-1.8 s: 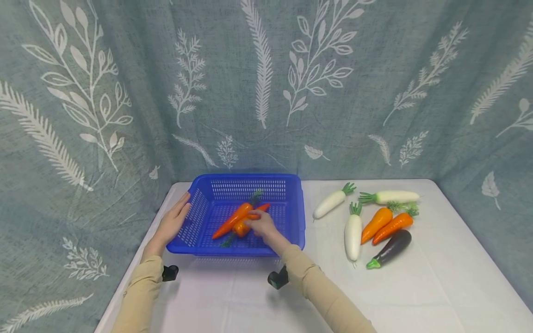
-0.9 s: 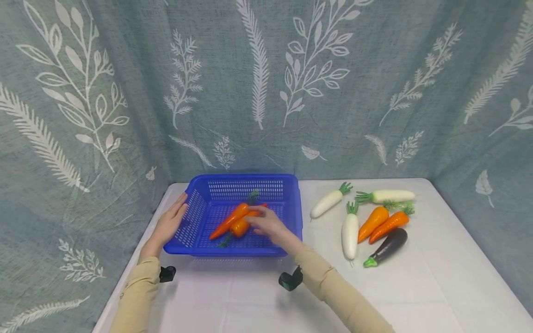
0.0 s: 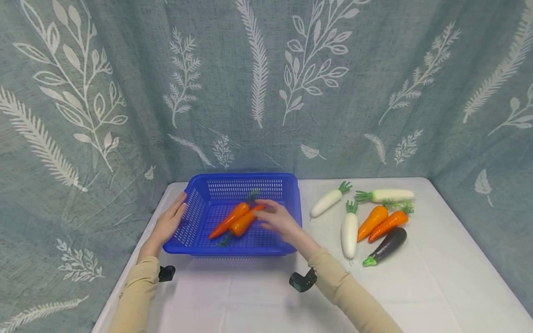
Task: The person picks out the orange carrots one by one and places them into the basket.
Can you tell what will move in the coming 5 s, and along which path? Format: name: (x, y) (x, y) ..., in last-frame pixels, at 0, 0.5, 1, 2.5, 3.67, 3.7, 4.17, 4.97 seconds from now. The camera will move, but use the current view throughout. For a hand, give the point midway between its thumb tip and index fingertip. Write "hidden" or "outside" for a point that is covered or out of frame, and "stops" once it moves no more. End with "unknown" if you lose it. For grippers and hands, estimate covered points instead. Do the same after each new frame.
orange carrot: (372, 222) (372, 222) (372, 222) (372, 222) (372, 222) (372, 222) (364, 224) (359, 227)
right hand: (244, 206) (252, 203) (263, 200) (336, 193) (361, 202) (362, 202) (355, 206) (346, 211)

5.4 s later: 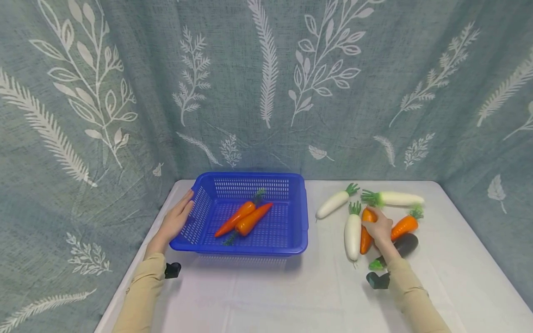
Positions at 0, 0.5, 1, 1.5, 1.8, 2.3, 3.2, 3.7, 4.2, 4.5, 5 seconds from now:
orange carrot: (367, 229) (368, 229) (368, 228) (372, 223) (372, 220) (369, 218) (351, 215) (338, 213) (327, 212) (320, 212) (306, 214)
right hand: (353, 214) (353, 214) (356, 212) (361, 205) (361, 202) (358, 200) (339, 197) (328, 195) (317, 195) (310, 195) (297, 196)

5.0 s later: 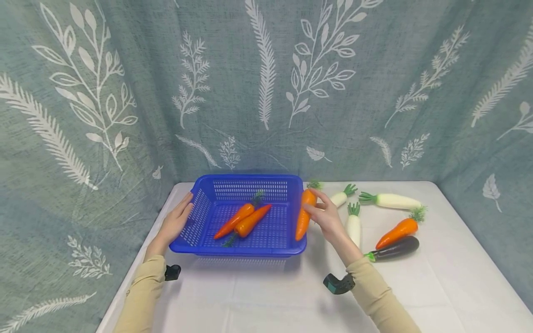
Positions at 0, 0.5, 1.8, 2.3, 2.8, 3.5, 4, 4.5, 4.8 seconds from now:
slender orange carrot: (236, 220) (236, 220) (236, 220) (236, 220) (236, 220) (231, 216) (227, 214) stops
orange carrot: (305, 214) (291, 213) (267, 219) (261, 221) (259, 225) (254, 227) stops
right hand: (296, 197) (283, 197) (260, 203) (255, 206) (250, 211) (251, 218) stops

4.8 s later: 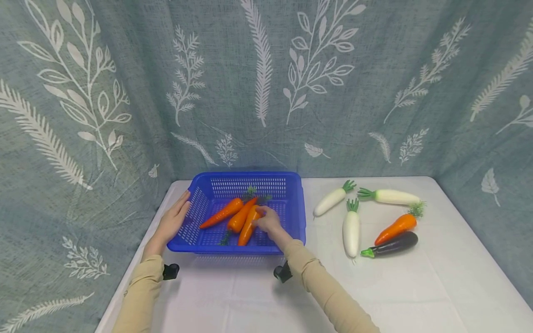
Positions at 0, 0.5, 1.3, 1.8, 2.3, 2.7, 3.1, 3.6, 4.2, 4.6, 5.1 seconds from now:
right hand: (246, 216) (245, 215) (243, 214) (241, 212) (242, 211) (246, 209) (249, 207) (261, 202) (281, 197) (292, 195) (312, 195)

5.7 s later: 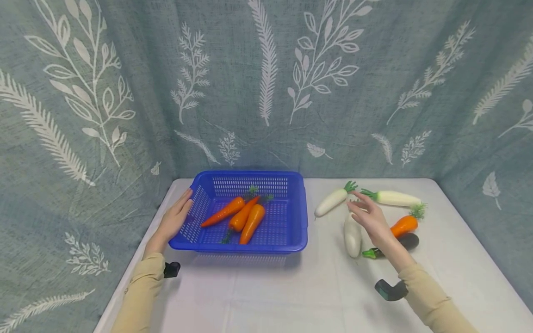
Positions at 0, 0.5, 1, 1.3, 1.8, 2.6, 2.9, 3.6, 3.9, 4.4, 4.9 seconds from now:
orange carrot: (400, 228) (400, 228) (400, 228) (400, 228) (400, 228) (397, 229) (396, 229) (396, 229) (396, 229) (397, 226) (399, 216)
right hand: (339, 196) (358, 200) (377, 200) (395, 200) (409, 210) (398, 216) (397, 216) (398, 216) (399, 217) (402, 213) (402, 204)

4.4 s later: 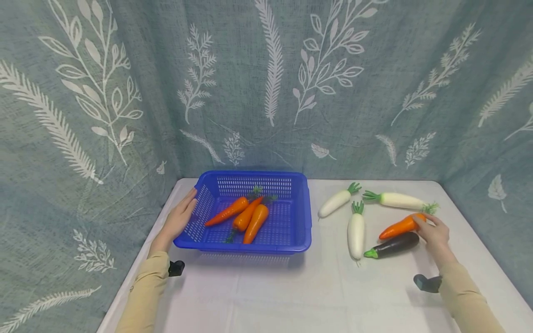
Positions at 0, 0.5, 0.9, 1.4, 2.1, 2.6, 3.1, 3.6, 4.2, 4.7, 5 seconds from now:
orange carrot: (401, 227) (403, 217) (401, 215) (386, 210) (358, 204) (346, 201) (328, 202) (310, 207) (297, 211) (284, 208) (275, 212)
right hand: (406, 214) (406, 205) (401, 201) (387, 197) (358, 187) (345, 184) (325, 184) (307, 187) (294, 192) (280, 190) (270, 193)

